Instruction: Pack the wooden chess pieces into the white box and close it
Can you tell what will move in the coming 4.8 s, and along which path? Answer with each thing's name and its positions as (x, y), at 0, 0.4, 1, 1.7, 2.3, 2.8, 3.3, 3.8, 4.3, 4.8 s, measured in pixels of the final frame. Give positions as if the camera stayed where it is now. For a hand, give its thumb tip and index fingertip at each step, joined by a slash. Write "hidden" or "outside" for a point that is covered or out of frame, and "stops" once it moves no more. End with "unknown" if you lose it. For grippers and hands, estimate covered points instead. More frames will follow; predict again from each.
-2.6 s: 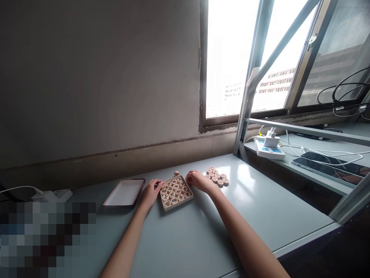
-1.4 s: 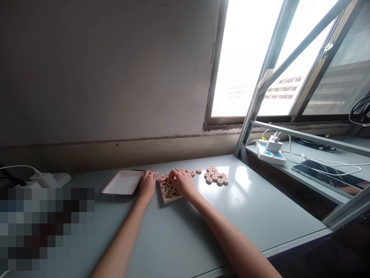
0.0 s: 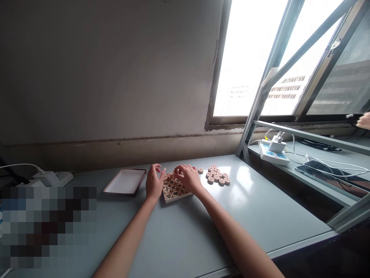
round wooden chess piece: (160, 170) (166, 177) (167, 174) stops
round wooden chess piece: (194, 173) (194, 173) (194, 173) (193, 171) (185, 173) stops
left hand: (164, 169)/(162, 168) (168, 176)/(165, 187) (165, 185)/(159, 193) (164, 179)/(162, 188) (164, 179)/(162, 187) (164, 179)/(162, 188) (164, 179)/(162, 188) (165, 179)/(162, 188) stops
right hand: (175, 173)/(176, 171) (177, 173)/(177, 171) (196, 167)/(196, 166) (193, 173)/(193, 172) (185, 172)/(186, 171) (180, 174)/(176, 172) (180, 173)/(177, 172) (193, 168)/(187, 161) (191, 167)/(189, 165) (186, 169)/(182, 164)

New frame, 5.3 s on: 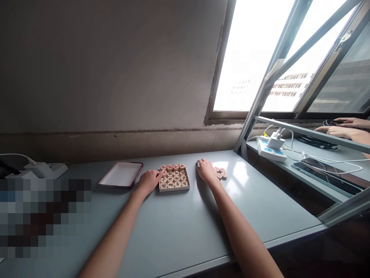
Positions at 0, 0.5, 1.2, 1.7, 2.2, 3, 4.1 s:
round wooden chess piece: (199, 164) (189, 167) (169, 171) (163, 173) stops
round wooden chess piece: hidden hidden (202, 165) (202, 165) (201, 165) (175, 170) (170, 172)
right hand: (200, 167)/(197, 165) (189, 166)/(188, 166) (170, 174)/(170, 168) (175, 172)/(174, 167) (206, 165)/(203, 166) (176, 173)/(175, 171) (187, 166)/(186, 165)

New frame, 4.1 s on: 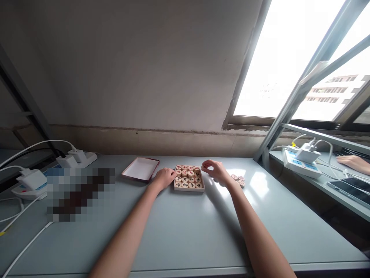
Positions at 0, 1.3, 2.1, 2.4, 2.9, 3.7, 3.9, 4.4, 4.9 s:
round wooden chess piece: (203, 168) (197, 172) stops
round wooden chess piece: hidden hidden hidden hidden hidden (206, 166) (191, 169) (184, 172) (178, 176)
right hand: (202, 168)/(201, 167) (199, 169)/(197, 167) (202, 166)/(201, 161) (217, 166)/(225, 162) (204, 174)/(204, 166) (204, 165)/(202, 164) (191, 170)/(190, 169) (183, 176)/(181, 174) (187, 175)/(187, 176)

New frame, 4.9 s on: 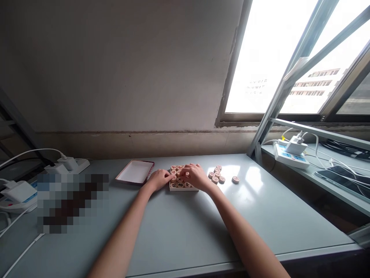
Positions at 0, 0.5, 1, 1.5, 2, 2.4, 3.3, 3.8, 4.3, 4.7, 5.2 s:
round wooden chess piece: (211, 175) (208, 176) (180, 173) (179, 177) stops
round wooden chess piece: hidden hidden hidden hidden (213, 167) (204, 168) (186, 178) stops
round wooden chess piece: hidden hidden hidden hidden hidden hidden hidden (204, 170) (193, 176) stops
right hand: (182, 175)/(182, 176) (208, 176)/(207, 174) (183, 178)/(180, 176) (180, 180)/(177, 175) (216, 169)/(215, 168) (204, 168)/(203, 164) (196, 169)/(194, 164) (202, 170)/(201, 169) (193, 180)/(191, 176) (193, 181)/(191, 178) (206, 181)/(207, 170)

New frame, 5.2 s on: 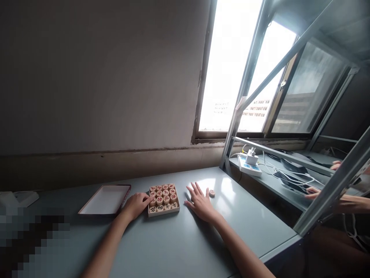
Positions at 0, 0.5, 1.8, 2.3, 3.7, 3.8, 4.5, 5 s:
round wooden chess piece: hidden hidden (172, 186) (151, 204) (151, 208) stops
round wooden chess piece: hidden hidden hidden (186, 192) (181, 193) (177, 191) (159, 205) (159, 206)
left hand: (153, 196)/(150, 206) (153, 195)/(149, 206) (150, 192)/(144, 204) (153, 196)/(146, 210) (154, 204)/(145, 212) stops
right hand: (185, 199)/(186, 187) (183, 186)/(181, 179) (171, 188)/(170, 184) (154, 208)/(150, 201) (182, 191)/(183, 191) (176, 191)/(177, 191) (161, 204)/(163, 204) (184, 190)/(181, 190)

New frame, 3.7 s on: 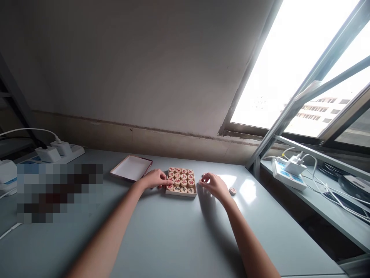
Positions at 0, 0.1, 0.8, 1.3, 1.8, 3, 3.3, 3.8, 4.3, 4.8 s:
printed box lid: (132, 168) (132, 168) (132, 168) (132, 168) (132, 168) (132, 168) (132, 168) (131, 167) (165, 145) (192, 174)
round wooden chess piece: (201, 181) (197, 179) (178, 186) (177, 187) (177, 187) (177, 187) (177, 187) (177, 187) (177, 187) hidden
round wooden chess piece: (205, 176) (205, 176) (205, 176) (204, 180) (185, 187) (185, 188) (185, 188) (185, 188) (185, 188) hidden
round wooden chess piece: (232, 191) (232, 191) (232, 191) (232, 191) (232, 191) (192, 187) (192, 188) (192, 188) (193, 189) hidden
left hand: (173, 184)/(164, 188) (174, 184)/(164, 188) (174, 184)/(163, 187) (173, 185)/(162, 187) (174, 185)/(162, 187) (174, 184)/(162, 187) (172, 177)/(163, 183) (151, 167)/(155, 164) (161, 156)/(160, 157) (176, 158)/(180, 162)
right hand: (202, 180)/(203, 180) (197, 178)/(197, 178) (181, 186)/(182, 186) (204, 179)/(200, 179) (185, 191)/(183, 188) (192, 192)/(190, 188) (191, 192)/(190, 188) (192, 185)/(191, 187) (195, 177)/(192, 175) (204, 166)/(201, 170)

